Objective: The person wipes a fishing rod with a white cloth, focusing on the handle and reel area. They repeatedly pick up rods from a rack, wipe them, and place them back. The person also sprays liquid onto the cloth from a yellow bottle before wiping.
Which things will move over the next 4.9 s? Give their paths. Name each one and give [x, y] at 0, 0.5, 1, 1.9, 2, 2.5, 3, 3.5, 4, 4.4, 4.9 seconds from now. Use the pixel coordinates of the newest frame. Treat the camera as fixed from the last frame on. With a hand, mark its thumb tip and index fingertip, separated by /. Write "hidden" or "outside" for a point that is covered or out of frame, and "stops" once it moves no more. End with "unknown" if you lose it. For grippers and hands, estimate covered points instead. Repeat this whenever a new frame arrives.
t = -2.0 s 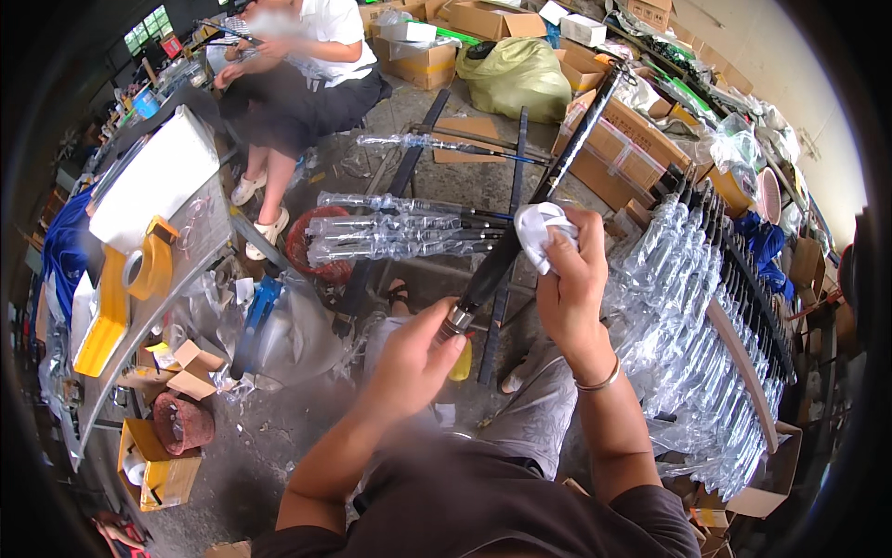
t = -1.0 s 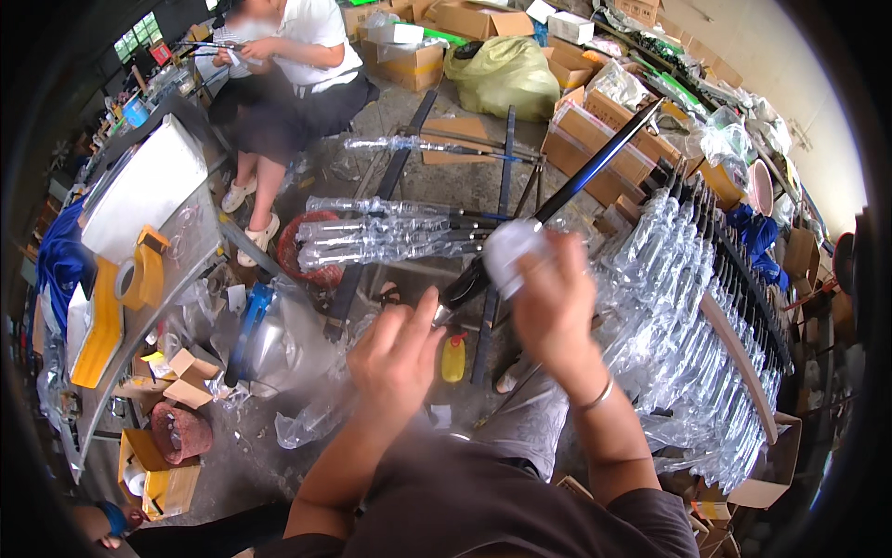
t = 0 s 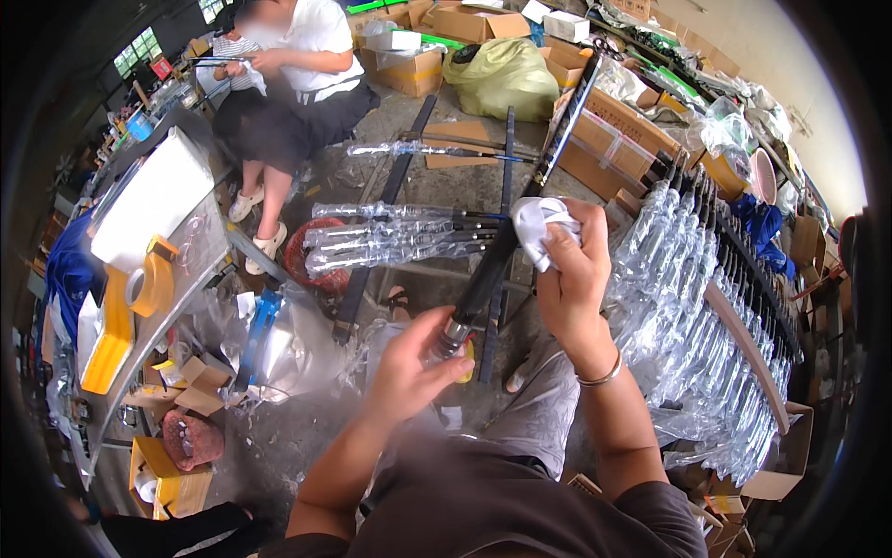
black and blue fishing rod: [502, 248] [490, 245] [488, 243] [487, 240] [484, 240] [482, 231] [494, 237] [494, 235] [492, 237] [502, 240] [494, 245]
white cloth: [542, 227] [526, 250] [525, 253] [502, 293] [546, 242] [462, 302] [469, 286] [468, 291] [470, 303] [488, 289] [544, 238]
left hand: [465, 355]/[457, 310] [439, 343]/[474, 337] [436, 341]/[474, 335] [458, 336]/[457, 311] [456, 336]/[457, 313] [457, 333]/[452, 300] [440, 330]/[431, 290] [442, 332]/[432, 295] [451, 339]/[443, 295] [463, 351]/[466, 324] [461, 346]/[465, 322]
right hand: [525, 255]/[522, 238] [516, 263]/[519, 245] [521, 263]/[524, 241] [501, 307]/[489, 299] [541, 265]/[530, 246] [474, 306]/[474, 292] [492, 299]/[480, 285] [497, 298]/[481, 288] [487, 317]/[479, 302] [508, 285]/[501, 270] [541, 240]/[526, 234]

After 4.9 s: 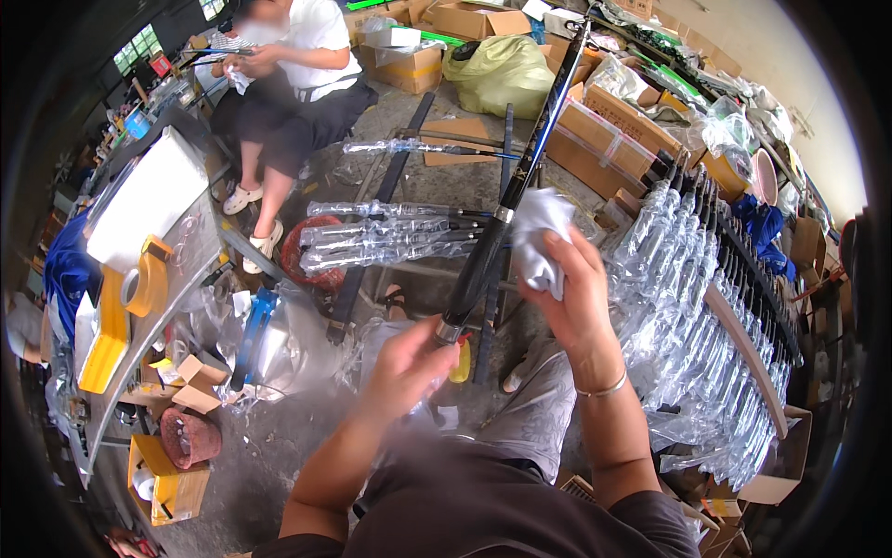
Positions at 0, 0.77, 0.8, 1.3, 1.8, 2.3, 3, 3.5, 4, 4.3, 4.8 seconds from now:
black and blue fishing rod: [489, 244] [509, 249] [509, 247] [516, 248] [504, 248] [506, 257] [492, 260] [480, 266] [471, 263] [487, 254] [491, 249]
white cloth: [541, 237] [522, 283] [538, 264] [502, 315] [538, 214] [545, 260] [523, 236] [508, 247] [506, 248] [519, 239] [534, 257]
left hand: [453, 348]/[459, 323] [448, 338]/[440, 295] [447, 338]/[439, 295] [433, 322]/[429, 286] [443, 351]/[439, 310] [447, 370]/[460, 347] [414, 338]/[411, 303] [432, 338]/[421, 301] [436, 344]/[429, 317] [430, 339]/[452, 335] [440, 339]/[454, 332]
right hand: [538, 240]/[522, 233] [513, 271]/[507, 270] [519, 265]/[512, 263] [502, 311]/[493, 299] [550, 248]/[535, 227] [535, 259]/[540, 235] [538, 261]/[534, 227] [513, 286]/[507, 250] [497, 295]/[491, 261] [501, 292]/[496, 257] [534, 236]/[513, 253]

